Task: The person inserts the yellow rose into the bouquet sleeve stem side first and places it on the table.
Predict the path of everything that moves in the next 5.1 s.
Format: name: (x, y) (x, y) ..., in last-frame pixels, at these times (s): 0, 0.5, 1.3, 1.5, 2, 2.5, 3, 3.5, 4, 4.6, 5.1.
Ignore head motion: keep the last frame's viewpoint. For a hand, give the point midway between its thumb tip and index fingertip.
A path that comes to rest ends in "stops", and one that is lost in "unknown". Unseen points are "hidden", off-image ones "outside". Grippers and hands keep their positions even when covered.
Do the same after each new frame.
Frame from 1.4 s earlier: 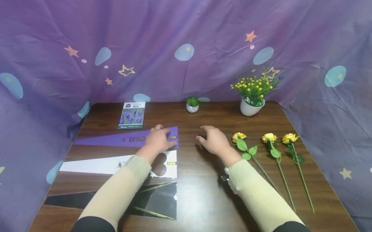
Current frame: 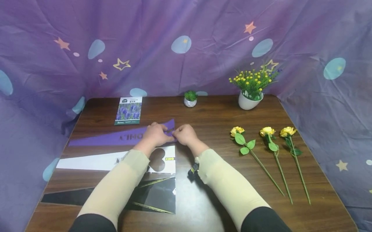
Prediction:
yellow rose: (248, 148) (248, 148) (248, 148) (248, 148) (248, 148) (245, 145) (238, 125) (214, 93) (201, 95) (197, 101) (192, 106)
right hand: (180, 134) (178, 136) (179, 136) (186, 131) (252, 138) (255, 151) (248, 134) (211, 106) (199, 100) (196, 106) (191, 111)

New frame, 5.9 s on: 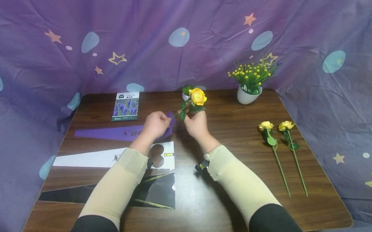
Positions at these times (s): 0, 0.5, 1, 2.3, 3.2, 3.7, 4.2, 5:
yellow rose: (192, 104) (191, 107) (191, 105) (184, 108) (180, 114) (177, 116) (175, 118) (172, 121)
right hand: (187, 110) (185, 112) (197, 102) (196, 106) (188, 115) (186, 117) (183, 119) (178, 125)

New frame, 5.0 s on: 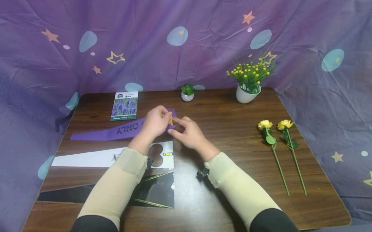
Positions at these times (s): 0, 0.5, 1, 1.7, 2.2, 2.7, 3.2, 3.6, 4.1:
white bouquet sleeve: (112, 157) (112, 157) (112, 157) (112, 157) (112, 157) (112, 157) (116, 157) (117, 157) (120, 160)
yellow rose: (171, 120) (170, 120) (161, 123) (158, 128) (157, 127) stops
left hand: (175, 115) (175, 115) (169, 120) (164, 127) (164, 126) (173, 154) (173, 156) (176, 153) (175, 141)
right hand: (177, 124) (179, 127) (181, 130) (181, 132) (183, 134) (186, 140) (181, 154) (179, 156) (182, 154)

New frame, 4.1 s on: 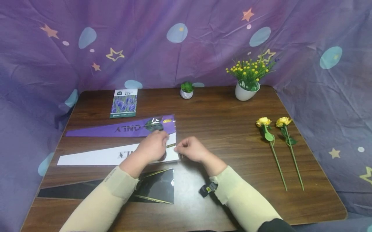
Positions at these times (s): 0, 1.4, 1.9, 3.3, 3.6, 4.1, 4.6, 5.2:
yellow rose: (270, 138) (270, 138) (270, 138) (269, 138) (265, 131) (246, 103) (216, 112) (198, 119)
right hand: (182, 150) (180, 150) (180, 147) (274, 141) (269, 137) (233, 111) (204, 116) (193, 123)

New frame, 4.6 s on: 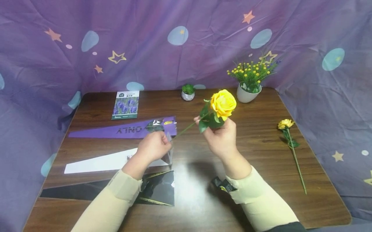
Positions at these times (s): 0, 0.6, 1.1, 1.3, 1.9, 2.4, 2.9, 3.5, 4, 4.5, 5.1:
white bouquet sleeve: (119, 160) (119, 160) (119, 160) (119, 161) (118, 161) (120, 159) (121, 156) (122, 156) (121, 155) (121, 153) (119, 152)
yellow rose: (216, 114) (198, 121) (196, 127) (194, 129) (193, 127) (195, 127) (189, 129) (182, 132) (178, 136) (175, 140) (173, 144)
left hand: (174, 144) (175, 143) (175, 141) (176, 141) (174, 141) (178, 140) (180, 137) (179, 134) stops
right hand: (204, 118) (194, 125) (189, 130) (189, 131) (201, 119) (206, 122) (197, 127) (191, 132) (185, 137) (178, 142) (180, 153)

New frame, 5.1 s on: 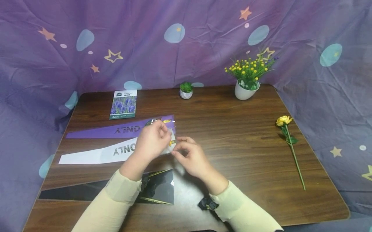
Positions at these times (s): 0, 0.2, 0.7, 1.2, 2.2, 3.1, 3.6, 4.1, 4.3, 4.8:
black bouquet sleeve: (142, 189) (142, 189) (142, 189) (142, 189) (114, 191) (113, 193) (116, 191) stops
yellow rose: (171, 142) (168, 146) (161, 152) (162, 153) (153, 150) stops
left hand: (174, 132) (175, 134) (170, 152) (170, 151) (173, 184) (179, 173) (181, 166) (179, 162) (177, 162) (177, 166)
right hand: (179, 152) (179, 156) (177, 158) (179, 157) (187, 173) (184, 180) (184, 173) (182, 172) (183, 171) (209, 154)

